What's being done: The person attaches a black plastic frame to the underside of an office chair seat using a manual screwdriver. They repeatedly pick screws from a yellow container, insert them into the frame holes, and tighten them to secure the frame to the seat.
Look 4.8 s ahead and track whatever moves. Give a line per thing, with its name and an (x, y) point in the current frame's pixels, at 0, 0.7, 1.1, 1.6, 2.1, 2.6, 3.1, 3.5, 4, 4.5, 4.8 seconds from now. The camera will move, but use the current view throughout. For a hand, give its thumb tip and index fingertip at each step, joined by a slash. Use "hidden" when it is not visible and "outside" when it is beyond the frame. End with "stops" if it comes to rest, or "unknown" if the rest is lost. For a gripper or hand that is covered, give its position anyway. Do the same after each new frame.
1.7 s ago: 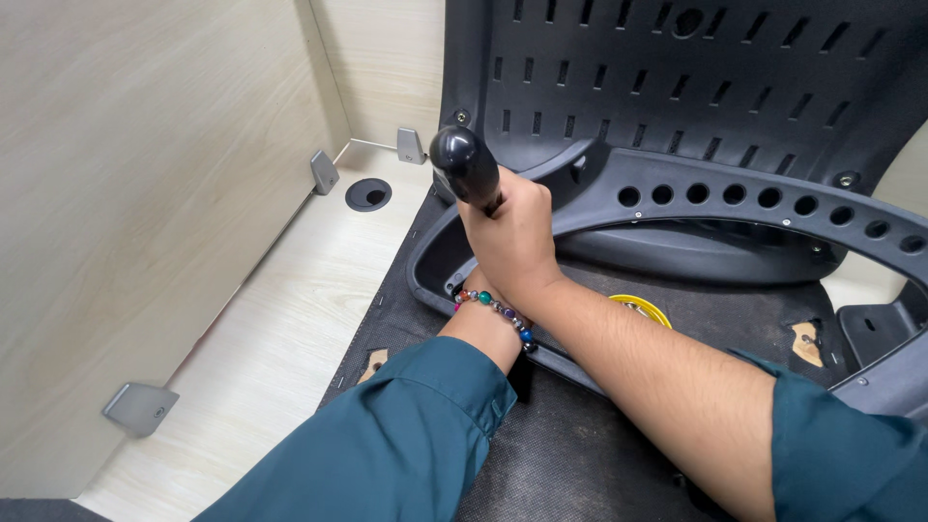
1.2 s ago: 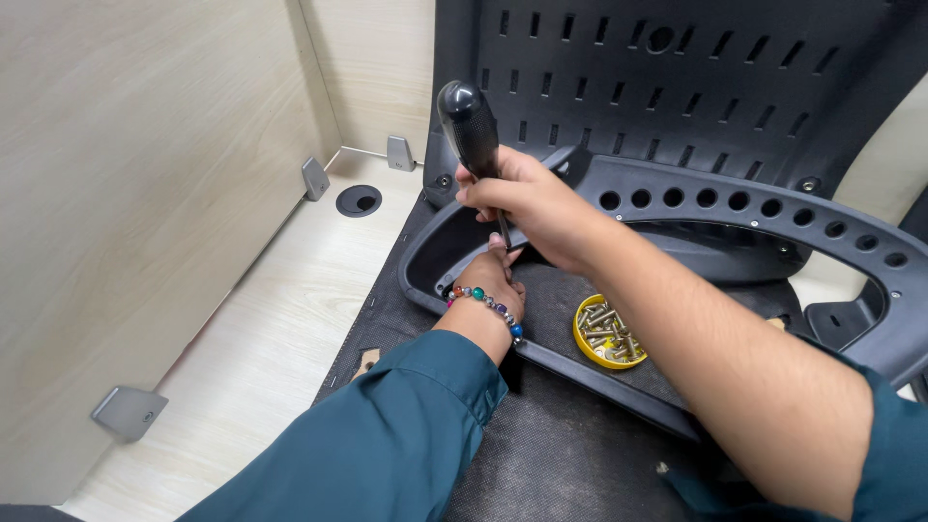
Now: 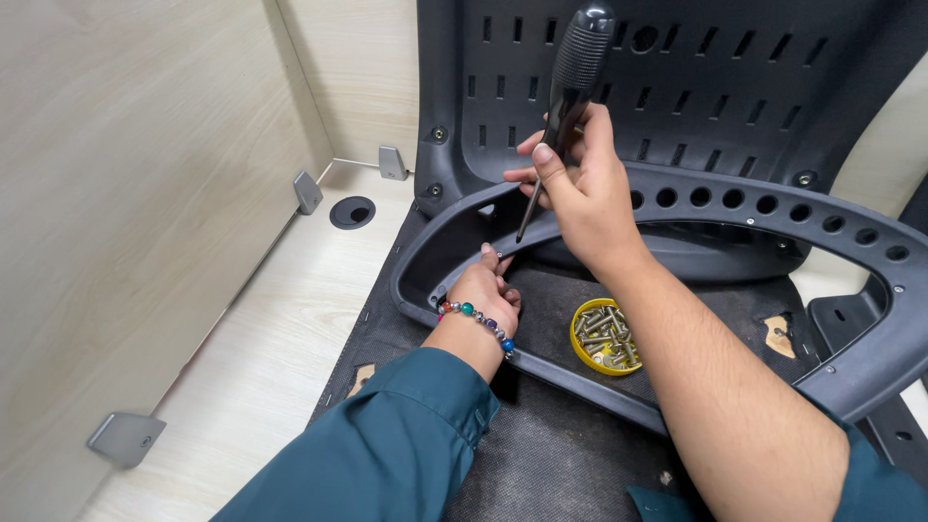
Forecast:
large black-handled screwdriver: (568, 101) (555, 122) (553, 119) (515, 130) (514, 131) (508, 142) (493, 149) (513, 145) (485, 153) (501, 151) (543, 114)
right hand: (540, 141)/(552, 113) (519, 163)/(543, 128) (519, 160)/(548, 124) (500, 179)/(513, 133) (500, 180)/(510, 132) (490, 197)/(502, 146) (483, 189)/(465, 186) (485, 206)/(493, 182) (493, 183)/(464, 187) (482, 211)/(513, 192) (513, 172)/(524, 159)

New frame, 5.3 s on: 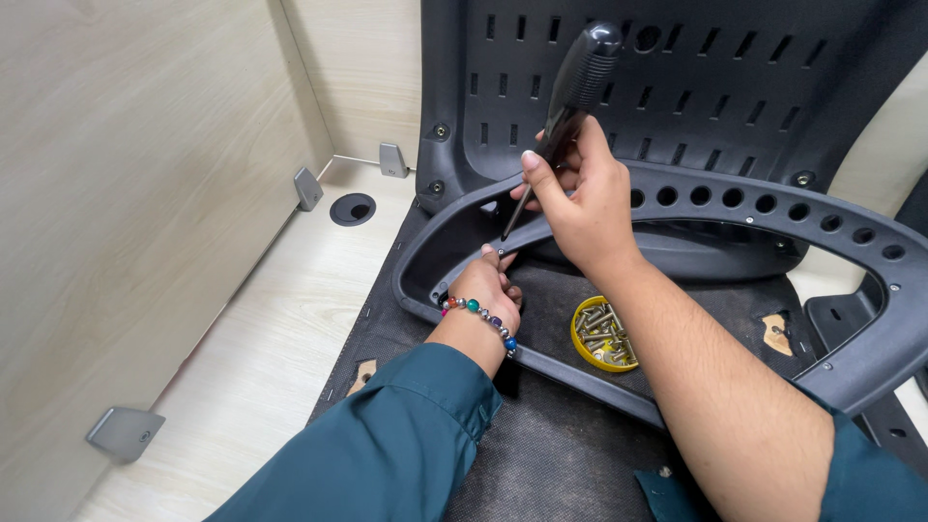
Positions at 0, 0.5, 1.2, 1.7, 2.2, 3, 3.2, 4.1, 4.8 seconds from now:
large black-handled screwdriver: (567, 113) (564, 135) (544, 147) (515, 163) (520, 144) (571, 115) (570, 115) (519, 152) (473, 164)
left hand: (484, 244)/(507, 250) (482, 246)/(506, 255) (483, 248)/(511, 254) (485, 245)/(513, 252) (485, 245)/(513, 253) (485, 246)/(506, 253) (485, 246)/(505, 253) (490, 243)/(516, 252) (542, 264)/(533, 256)
right hand: (528, 155)/(544, 138) (531, 169)/(544, 161) (538, 188)/(539, 185) (504, 190)/(518, 189) (508, 180)/(517, 179) (526, 151)/(552, 137) (530, 150)/(551, 133) (493, 192)/(515, 170) (473, 199)/(481, 193)

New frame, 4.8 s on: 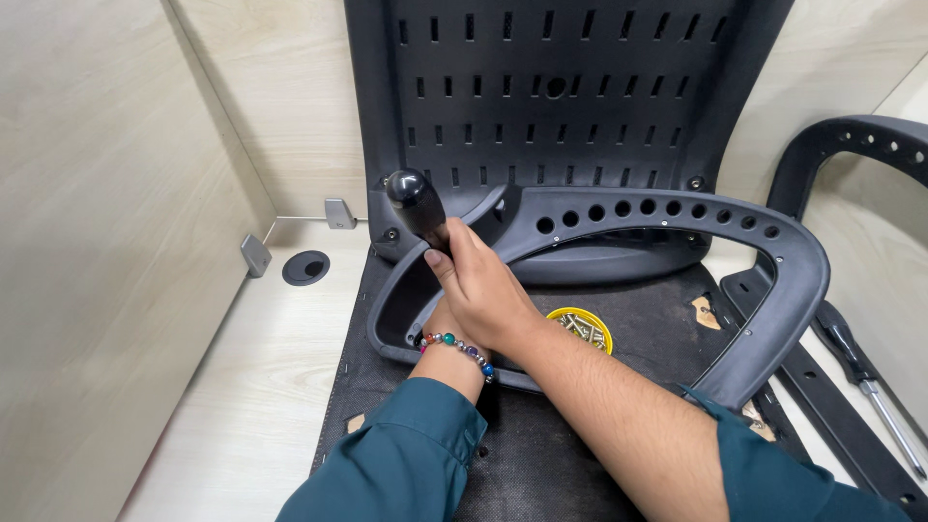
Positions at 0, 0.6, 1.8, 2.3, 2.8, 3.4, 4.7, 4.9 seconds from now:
large black-handled screwdriver: (423, 218) (418, 216) (452, 190) (462, 203) (430, 261) (856, 313) (749, 325) (769, 322)
black plastic armrest frame with holes: (616, 222) (619, 223) (644, 222) (625, 219) (626, 228) stops
left hand: (497, 292)/(487, 285) (489, 277)/(487, 294) (450, 280)/(476, 285) (454, 285)/(470, 292) (504, 299)/(506, 299) (469, 274)/(496, 281) (565, 301)/(566, 298) (578, 322)/(575, 304)
right hand: (429, 249)/(435, 241) (422, 256)/(429, 231) (432, 244)/(392, 205) (418, 212)/(444, 250) (397, 259)/(416, 275) (838, 246)/(754, 262) (651, 307)/(668, 331) (681, 293)/(684, 313)

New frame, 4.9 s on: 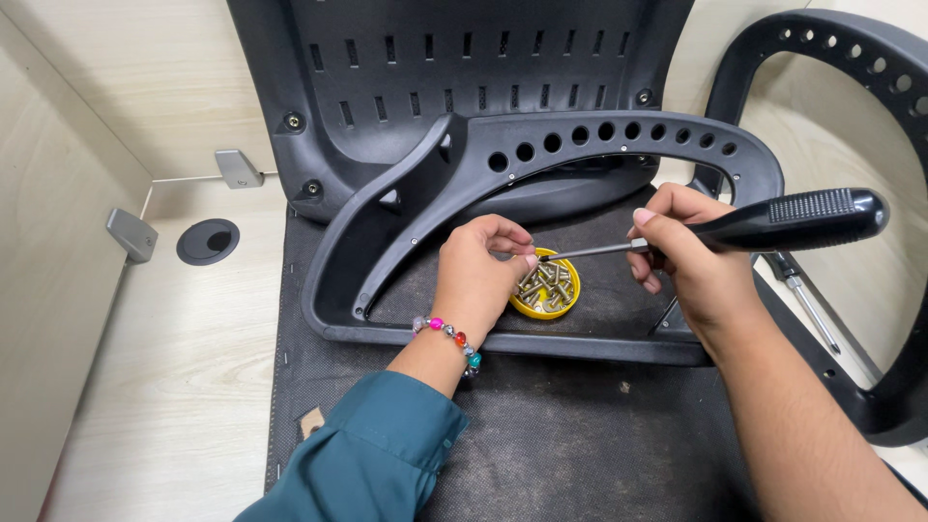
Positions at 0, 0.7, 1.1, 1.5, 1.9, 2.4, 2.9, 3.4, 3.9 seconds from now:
large black-handled screwdriver: (732, 232) (730, 229) (661, 224) (382, 286) (348, 269) (355, 261) (387, 223) (346, 247) (322, 276)
black plastic armrest frame with holes: (577, 146) (577, 146) (577, 146) (577, 146) (545, 160) stops
left hand: (532, 259)/(526, 241) (532, 264)/(525, 250) (500, 232)/(491, 219) (366, 272)/(357, 248) (326, 273)/(325, 263) (340, 276)/(314, 268) (334, 245)/(343, 281) (282, 212)/(323, 258) (250, 227)/(328, 266)
right hand: (641, 213)/(645, 235) (645, 205)/(644, 229) (552, 201)/(539, 219) (390, 275)/(349, 257) (362, 273)/(342, 258) (384, 261)/(354, 239) (384, 245)/(375, 226) (346, 292)/(352, 285) (342, 318)/(344, 306)

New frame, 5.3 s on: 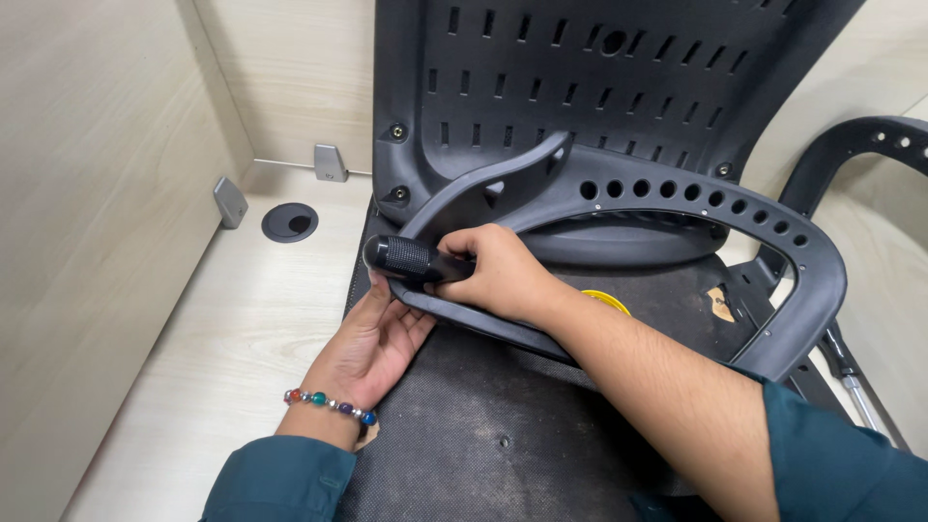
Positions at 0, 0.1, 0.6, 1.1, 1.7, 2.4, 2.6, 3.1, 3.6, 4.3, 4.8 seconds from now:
large black-handled screwdriver: (420, 262) (421, 260) (425, 265) (432, 266) (428, 272) (449, 274) (453, 268) (460, 275) (463, 276) (562, 221) (593, 228)
black plastic armrest frame with holes: (645, 200) (648, 199) (661, 199) (667, 202) (669, 203) (689, 204) (685, 206) (679, 208) (680, 208) stops
left hand: (376, 270)/(416, 269) (376, 268)/(422, 270) (383, 267)/(429, 275) (383, 268)/(426, 278) (388, 273)/(423, 276) (420, 281)/(432, 278) (439, 289)/(435, 279) (457, 295)/(452, 290) (459, 297)/(455, 291) (463, 299)/(448, 289) (466, 299)/(453, 299)
right hand: (436, 295)/(444, 274) (436, 292)/(440, 270) (448, 292)/(447, 272) (444, 295)/(453, 273) (452, 295)/(446, 270) (457, 303)/(469, 278) (460, 306)/(473, 280) (465, 308)/(484, 278) (469, 311)/(487, 286) (524, 230)/(531, 236) (564, 226)/(559, 242)

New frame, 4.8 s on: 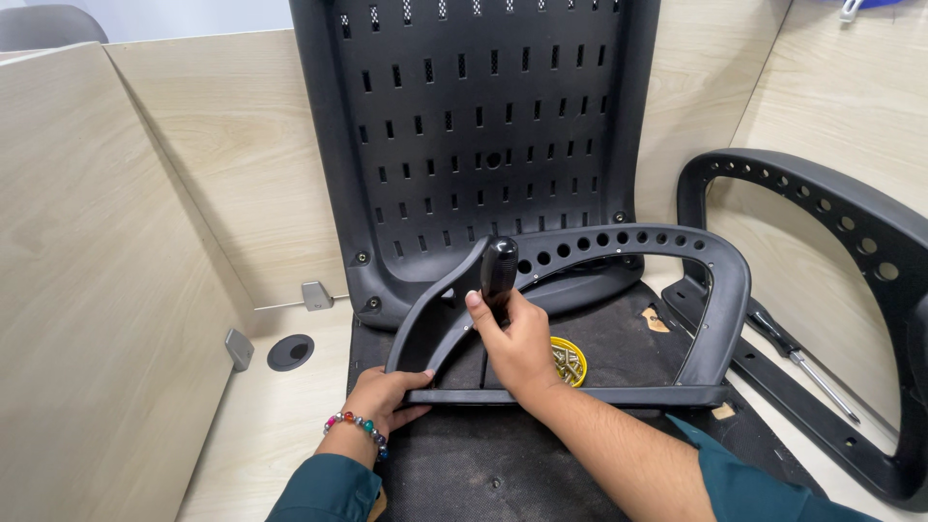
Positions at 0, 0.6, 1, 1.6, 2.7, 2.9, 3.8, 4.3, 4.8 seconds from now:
large black-handled screwdriver: (496, 290) (492, 297) (499, 295) (514, 276) (421, 283) (419, 281) (384, 270) (375, 269) (376, 277)
black plastic armrest frame with holes: (570, 260) (569, 257) (570, 258) (564, 263) (542, 261) stops
left hand: (430, 375)/(421, 379) (428, 384)/(420, 377) (426, 384)/(418, 378) (416, 355)/(414, 365) (360, 350)/(389, 354) stops
right hand: (470, 295)/(478, 307) (465, 308)/(471, 317) (472, 300)/(474, 305) (486, 279)/(486, 286) (397, 319)/(397, 299) (395, 317)/(397, 297) (365, 291)/(362, 296) (360, 302)/(362, 302) (364, 309)/(364, 308)

